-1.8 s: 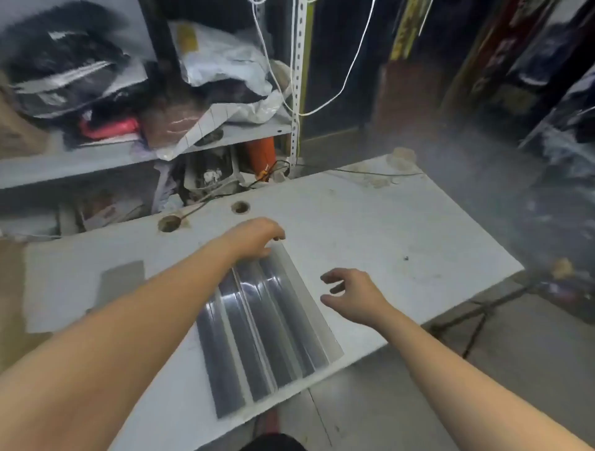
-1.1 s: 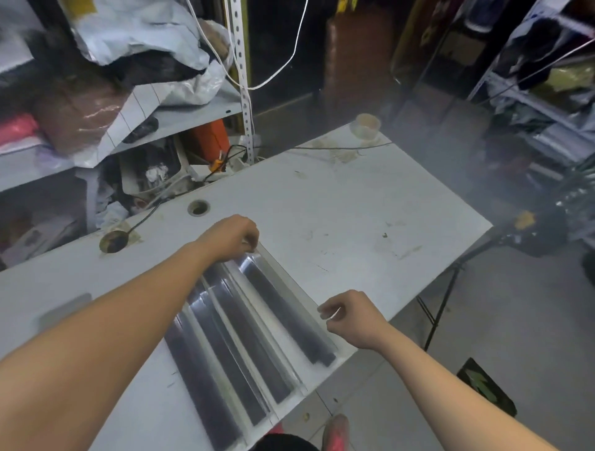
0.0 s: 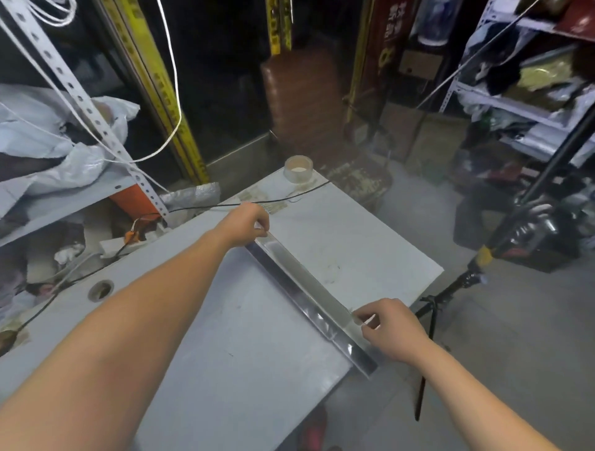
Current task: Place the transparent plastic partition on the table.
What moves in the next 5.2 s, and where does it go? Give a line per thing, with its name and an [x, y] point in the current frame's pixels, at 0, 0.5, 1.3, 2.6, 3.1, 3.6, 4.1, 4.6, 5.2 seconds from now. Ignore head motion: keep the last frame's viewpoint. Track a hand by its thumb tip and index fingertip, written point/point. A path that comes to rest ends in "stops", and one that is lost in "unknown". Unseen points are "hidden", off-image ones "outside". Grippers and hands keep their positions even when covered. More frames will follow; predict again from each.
clear plastic partition with black strip: [307, 296] [319, 254] [326, 250] stops
clear plastic partition with black strip: outside outside outside outside outside outside outside [202, 420] [260, 321]
left hand: [265, 233]/[266, 230] [282, 200]/[282, 199] [289, 195]/[291, 186] outside outside/[22, 420] [48, 432]/[65, 418] [69, 400]/[70, 396] [155, 320]/[152, 316] [218, 246]/[216, 242]
right hand: [369, 327]/[348, 325] [361, 272]/[354, 280] [373, 272]/[361, 263] [147, 409]/[131, 364] outside/[79, 442] outside outside [272, 449]/outside [315, 362]/[316, 360]

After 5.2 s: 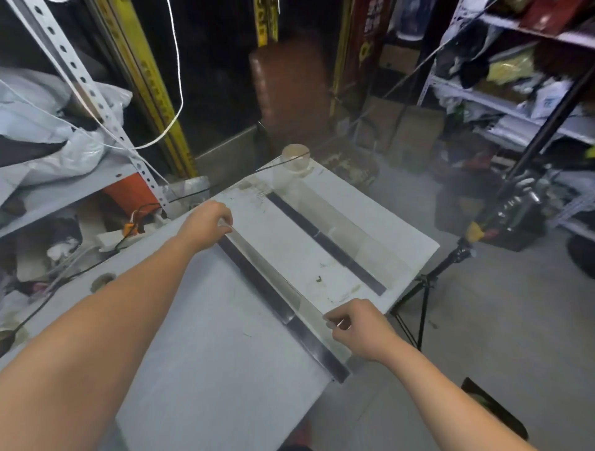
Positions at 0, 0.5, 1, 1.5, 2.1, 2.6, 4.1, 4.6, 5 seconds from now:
clear plastic partition with black strip: [282, 298] [279, 276] [280, 277] [274, 275] stops
clear plastic partition with black strip: outside outside outside outside outside outside outside [167, 428] [197, 374]
left hand: [231, 230]/[230, 226] [230, 212]/[229, 209] [233, 213]/[232, 209] [212, 222]/[210, 204] [65, 401]/[44, 379] outside [42, 409]/[48, 410] [100, 330]/[103, 328] [153, 274]/[154, 269]
right hand: [341, 329]/[339, 328] [328, 299]/[316, 295] [335, 305]/[328, 306] [314, 292]/[316, 269] [195, 379]/[180, 336] outside outside outside [251, 415]/[237, 402]

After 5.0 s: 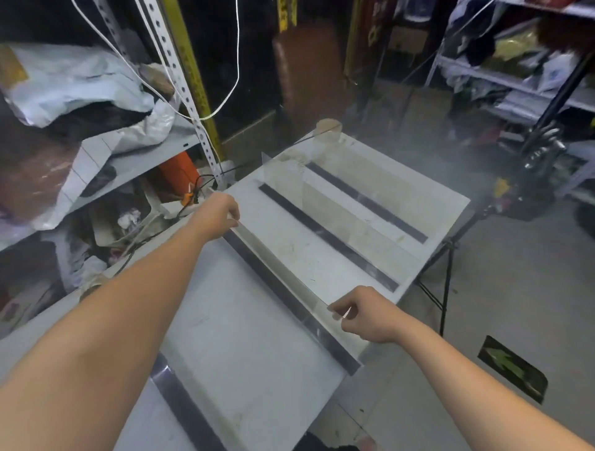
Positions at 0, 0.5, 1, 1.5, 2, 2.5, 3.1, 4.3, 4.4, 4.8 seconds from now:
clear plastic partition with black strip: [290, 296] [284, 284] stops
clear plastic partition with black strip: [186, 405] [186, 405] [186, 405] [186, 405] [186, 405] [186, 405] [186, 405] [214, 400] [214, 399] [215, 394]
left hand: [237, 222]/[237, 217] [237, 215]/[237, 211] [239, 219]/[237, 213] [242, 222]/[246, 203] [203, 241]/[195, 218] [147, 346]/[124, 343] [128, 438]/[110, 413] [135, 389]/[149, 371] [137, 391]/[150, 370] [136, 380]/[145, 369]
right hand: [347, 318]/[330, 313] [339, 309]/[321, 309] [343, 309]/[324, 299] [333, 310]/[324, 291] [321, 299]/[310, 275] [253, 340]/[229, 306] [220, 422]/[193, 388] [179, 435]/[194, 402] [176, 435]/[192, 403] [201, 428]/[198, 408]

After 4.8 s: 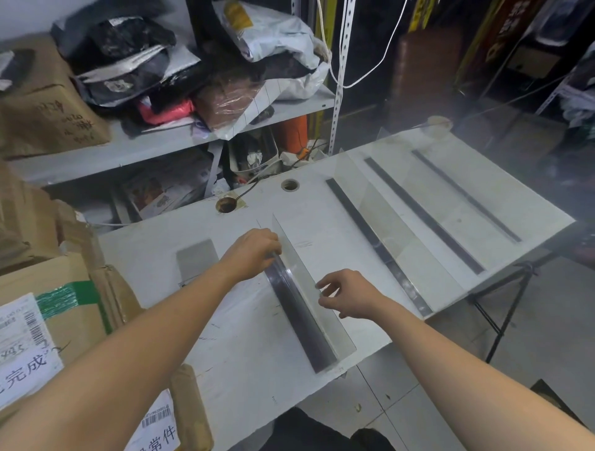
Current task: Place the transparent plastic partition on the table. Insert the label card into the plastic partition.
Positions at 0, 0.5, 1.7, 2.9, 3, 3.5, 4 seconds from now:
clear plastic partition with black strip: [304, 302] [310, 290] [325, 271] stops
left hand: [275, 256]/[280, 252] [275, 233]/[274, 232] [295, 197]/[294, 190] [283, 196]/[277, 182] [276, 201]/[267, 185] [210, 265]/[199, 248] [198, 297]/[193, 283]
right hand: [322, 299]/[317, 288] [342, 298]/[329, 286] [359, 287]/[350, 276] [354, 268]/[353, 247] [355, 259]/[352, 235] [316, 252]/[302, 226] [246, 267]/[231, 252]

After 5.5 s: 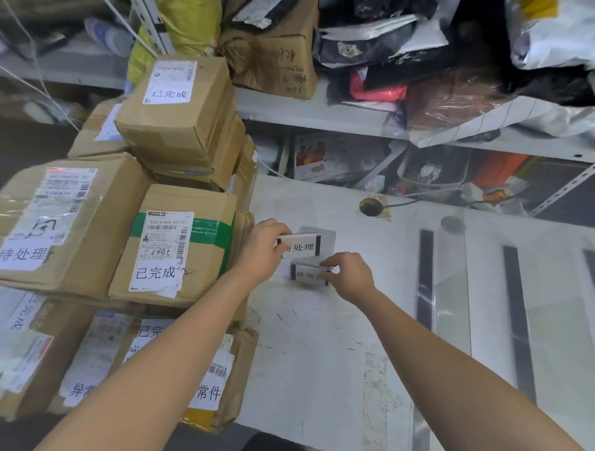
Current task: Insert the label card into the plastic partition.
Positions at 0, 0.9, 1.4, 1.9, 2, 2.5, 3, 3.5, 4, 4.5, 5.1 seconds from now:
label card holder reading 待处理: [299, 245] [368, 229] [383, 232] [386, 233] stops
label card holder reading 异常件: [310, 274] [443, 235] [464, 236] [492, 249] [514, 253] outside outside outside outside outside outside
left hand: [287, 241]/[289, 234] [361, 223]/[366, 218] [376, 226]/[379, 220] [390, 229]/[390, 212] [408, 221]/[403, 212] outside/[594, 221] outside outside outside/[586, 228] [594, 260]/[564, 233] outside/[591, 219]
right hand: [322, 270]/[322, 261] [462, 233]/[462, 223] [489, 235]/[487, 226] [515, 246]/[512, 236] [537, 250]/[533, 240] outside outside outside outside outside outside

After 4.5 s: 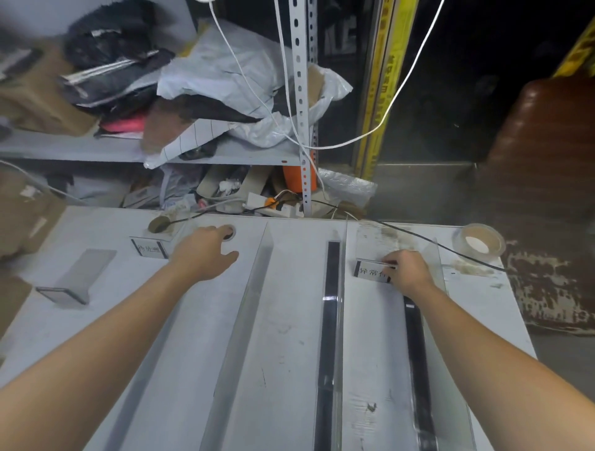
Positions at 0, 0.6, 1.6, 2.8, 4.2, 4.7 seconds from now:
label card holder reading 异常件: [373, 272] [363, 283] hidden hidden hidden hidden
label card holder reading 已完成: [61, 297] [61, 297] [61, 297] [25, 279] [274, 289] [282, 272]
label card holder reading 处理中: hidden hidden hidden [10, 268] [173, 279] [211, 253]
left hand: [238, 251]/[229, 230] [174, 251]/[168, 218] outside outside [172, 275]/[161, 265] [208, 253]/[202, 244]
right hand: [387, 271]/[383, 265] [314, 239]/[314, 220] [39, 301]/[53, 284] [37, 274]/[37, 275] [291, 295]/[290, 294] [294, 275]/[295, 272]

